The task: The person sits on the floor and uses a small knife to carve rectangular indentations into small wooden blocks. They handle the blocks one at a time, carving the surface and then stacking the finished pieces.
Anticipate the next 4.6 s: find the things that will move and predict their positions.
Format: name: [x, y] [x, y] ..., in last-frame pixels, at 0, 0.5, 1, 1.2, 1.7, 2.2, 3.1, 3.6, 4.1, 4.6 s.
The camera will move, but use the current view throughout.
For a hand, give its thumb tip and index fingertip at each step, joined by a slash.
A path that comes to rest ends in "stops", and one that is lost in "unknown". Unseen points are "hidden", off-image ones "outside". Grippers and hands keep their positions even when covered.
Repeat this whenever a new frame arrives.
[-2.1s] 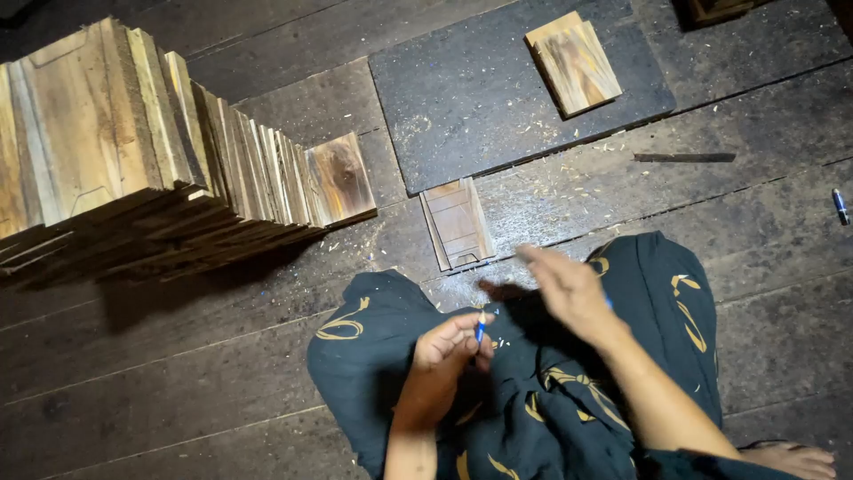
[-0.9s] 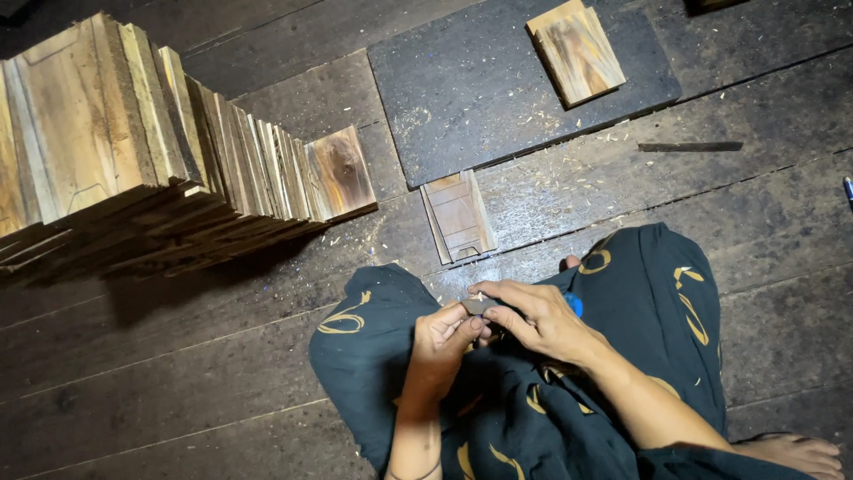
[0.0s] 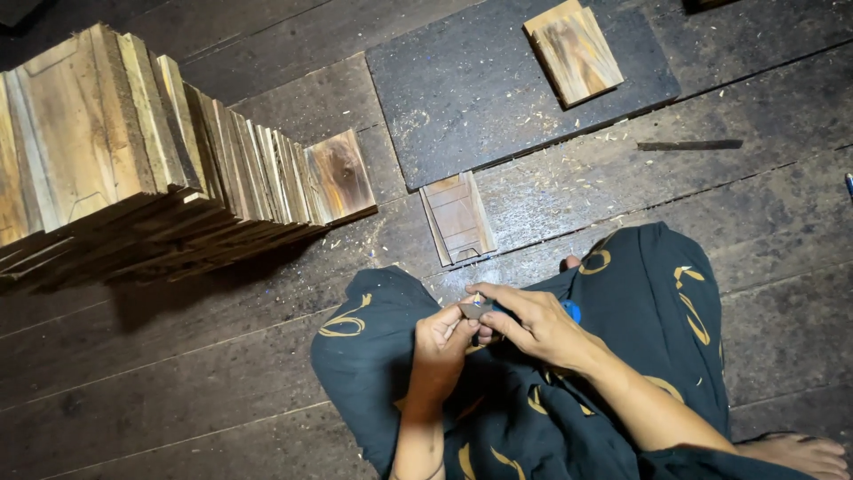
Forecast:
short blue pencil: [477, 303] [478, 302] [479, 314] [467, 318] [460, 280] [488, 241] hidden hidden hidden hidden
blue utility knife: [538, 311] [539, 309] [548, 298] [594, 249] [594, 223] [569, 211] stops
left hand: [475, 319]/[490, 314] [477, 317]/[492, 321] [477, 318]/[490, 309] [466, 320]/[479, 303] [461, 281]/[462, 271] [456, 248]/[457, 233] [459, 234]/[453, 204] [446, 203]/[446, 207] [449, 201]/[442, 120] [448, 200]/[441, 112]
right hand: [489, 316]/[472, 287] [492, 314]/[475, 289] [494, 305]/[477, 287] [549, 238]/[537, 214] [529, 210]/[537, 182] [494, 250]/[490, 240] [492, 217]/[492, 223] [474, 278]/[476, 271] [426, 213]/[427, 200] [435, 242]/[434, 237]

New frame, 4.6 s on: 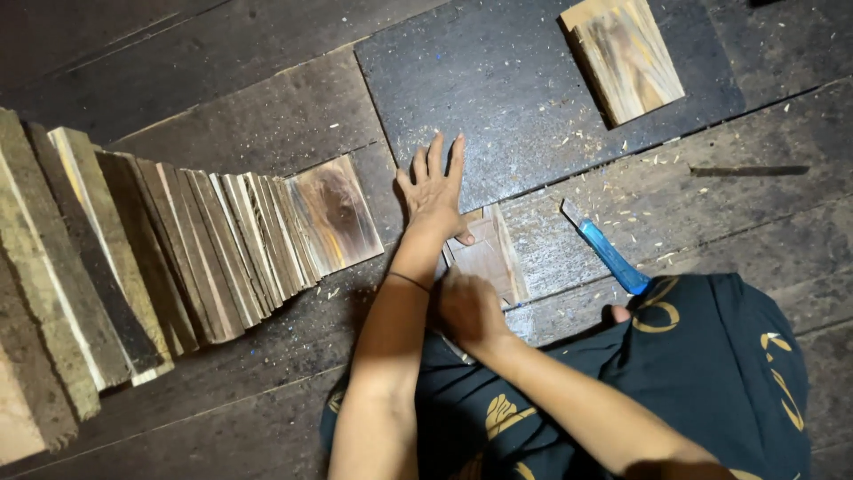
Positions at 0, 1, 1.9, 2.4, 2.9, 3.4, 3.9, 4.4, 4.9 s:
short blue pencil: hidden [495, 305] [464, 219] [449, 219] [452, 219] [454, 219] [456, 219] hidden hidden
left hand: [469, 245]/[458, 139] [473, 292]/[470, 250] [479, 290]/[470, 249] [482, 294]/[476, 266] [481, 291]/[474, 255] [478, 293]/[477, 257] [483, 297]/[476, 254] [477, 299]/[476, 258] [459, 236]/[461, 231]
right hand: [454, 294]/[453, 288] [502, 331]/[495, 310] [475, 219]/[469, 215] [462, 218]/[462, 226] [478, 217]/[480, 227] [457, 222]/[483, 212] [473, 220]/[464, 215] [493, 215]/[496, 217] [486, 313]/[471, 295]

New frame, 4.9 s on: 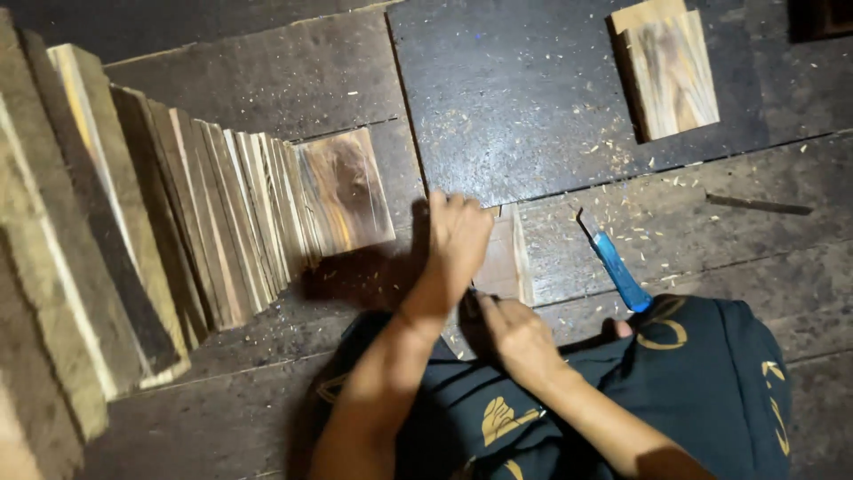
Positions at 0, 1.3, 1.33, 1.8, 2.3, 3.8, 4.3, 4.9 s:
short blue pencil: hidden [541, 244] [552, 244] [544, 255] [556, 246] [722, 74] hidden hidden
thin brown notched template: [492, 259] [502, 253] [512, 256] [577, 246] stops
reddish-grained wooden block: [496, 259] [488, 262] [487, 261] [489, 260] [499, 243] [343, 196] stops
pale grey-streaked wooden block: [672, 76] [672, 76] [672, 76] [672, 76] [672, 76] [670, 73] [662, 102] [562, 218]
left hand: [471, 234]/[475, 229] [468, 304]/[450, 271] [467, 301]/[451, 270] [472, 285]/[457, 254] [436, 272]/[435, 248] [482, 282]/[470, 254] [481, 278]/[469, 251] [470, 260]/[477, 249]
right hand: [494, 318]/[481, 298] [493, 297]/[534, 246] [502, 295]/[545, 246] [520, 286]/[541, 251] [540, 273]/[568, 242] [621, 120]/[707, 75] [702, 125]/[662, 126] [579, 273]/[586, 237]

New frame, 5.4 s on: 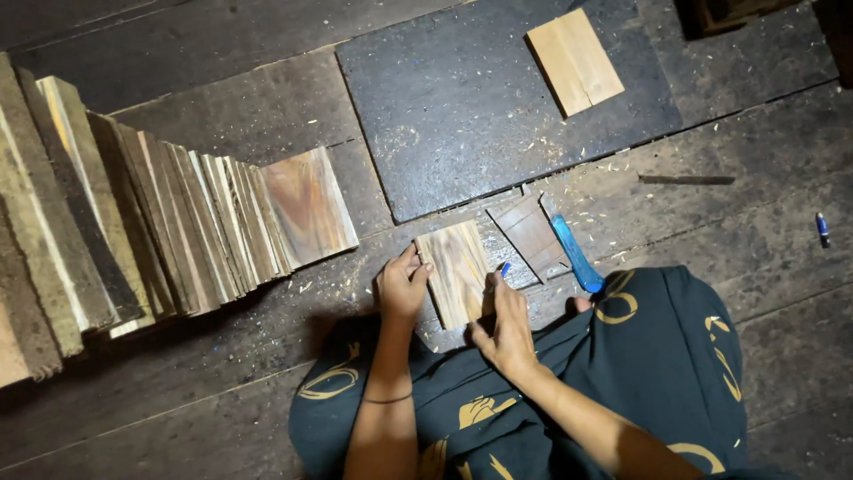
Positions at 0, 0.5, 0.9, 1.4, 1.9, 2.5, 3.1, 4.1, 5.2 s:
short blue pencil: [504, 269] [499, 254] [500, 254] [506, 250] [511, 249] [516, 248] [498, 261] [489, 256] [466, 206]
thin brown notched template: [529, 236] [529, 236] [529, 236] [529, 236] [528, 227] [476, 256] [457, 257] stops
pale grey-streaked wooden block: [457, 273] [451, 253] [455, 252] [455, 253] [453, 255] [445, 255] [448, 254] [453, 250] [453, 250]
left hand: [429, 267]/[415, 247] [436, 269]/[410, 239] [440, 273]/[410, 237] [438, 268]/[410, 236] [438, 270]/[409, 235] [425, 263]/[406, 234] [434, 270]/[416, 239] [462, 301]/[446, 245] [464, 299]/[446, 242]
right hand: [472, 325]/[498, 273] [471, 297]/[490, 258] [472, 298]/[495, 259] [477, 298]/[500, 255] [530, 268]/[562, 225] [476, 299]/[510, 253] [488, 297]/[492, 266] [485, 277]/[483, 259] [478, 222]/[476, 220]

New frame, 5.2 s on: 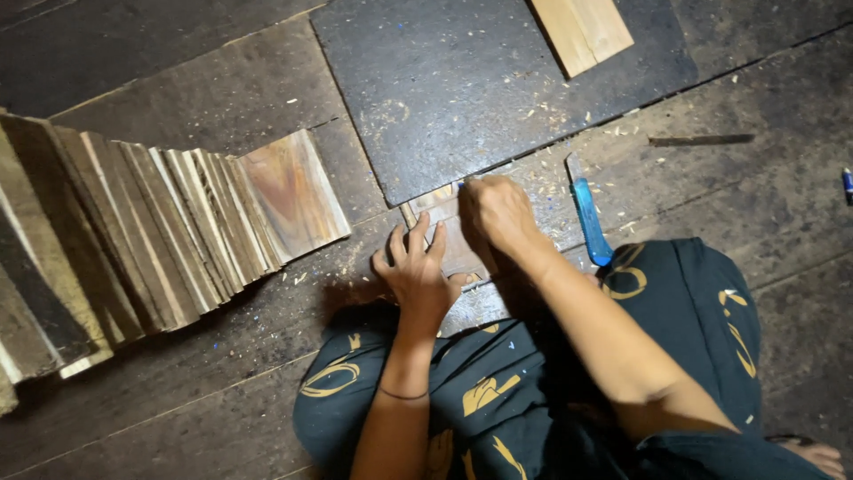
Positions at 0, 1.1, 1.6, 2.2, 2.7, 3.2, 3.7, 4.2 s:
short blue pencil: [462, 185] hidden [462, 184] [466, 203] hidden hidden hidden hidden
left hand: [464, 285]/[442, 228] [465, 280]/[441, 229] [466, 283]/[442, 230] [464, 281]/[441, 228] [463, 273]/[441, 225] [441, 229]/[426, 172] [430, 224]/[423, 121] [439, 230]/[420, 115]
right hand: [476, 202]/[474, 199] [504, 287]/[500, 289] [477, 196]/[475, 201] [482, 218]/[481, 220] [519, 307]/[517, 307] [437, 287]/[434, 275] [409, 235]/[412, 237] [415, 261]/[420, 255]

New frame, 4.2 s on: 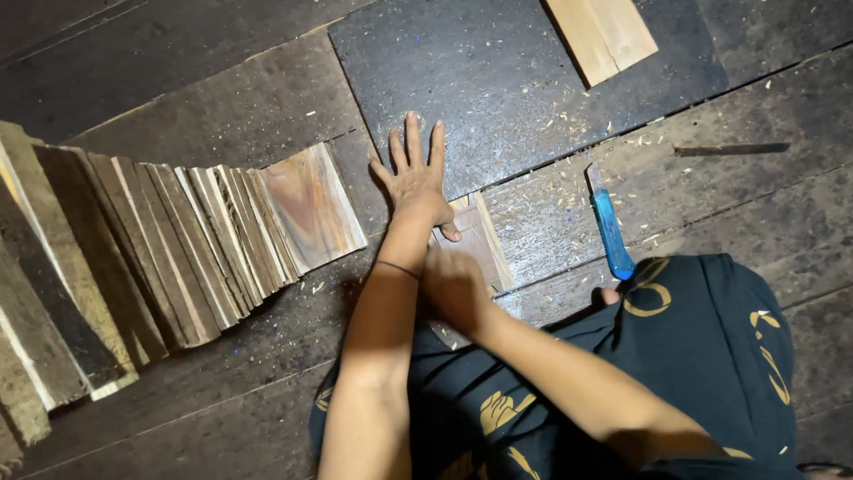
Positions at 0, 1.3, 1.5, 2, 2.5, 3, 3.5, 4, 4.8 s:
short blue pencil: hidden hidden hidden [489, 221] [433, 208] [442, 206] [452, 204] [463, 202] [476, 266]
left hand: [454, 240]/[436, 126] [452, 236]/[437, 131] [455, 238]/[440, 146] [483, 292]/[461, 243] [478, 288]/[462, 268] [476, 287]/[460, 255] stops
right hand: [429, 271]/[434, 265] [464, 330]/[464, 322] [514, 336]/[513, 330] [500, 220]/[495, 217] [450, 218]/[446, 220] [459, 225]/[457, 225] [470, 207]/[471, 207] [474, 202]/[472, 199] [472, 209]/[472, 207]

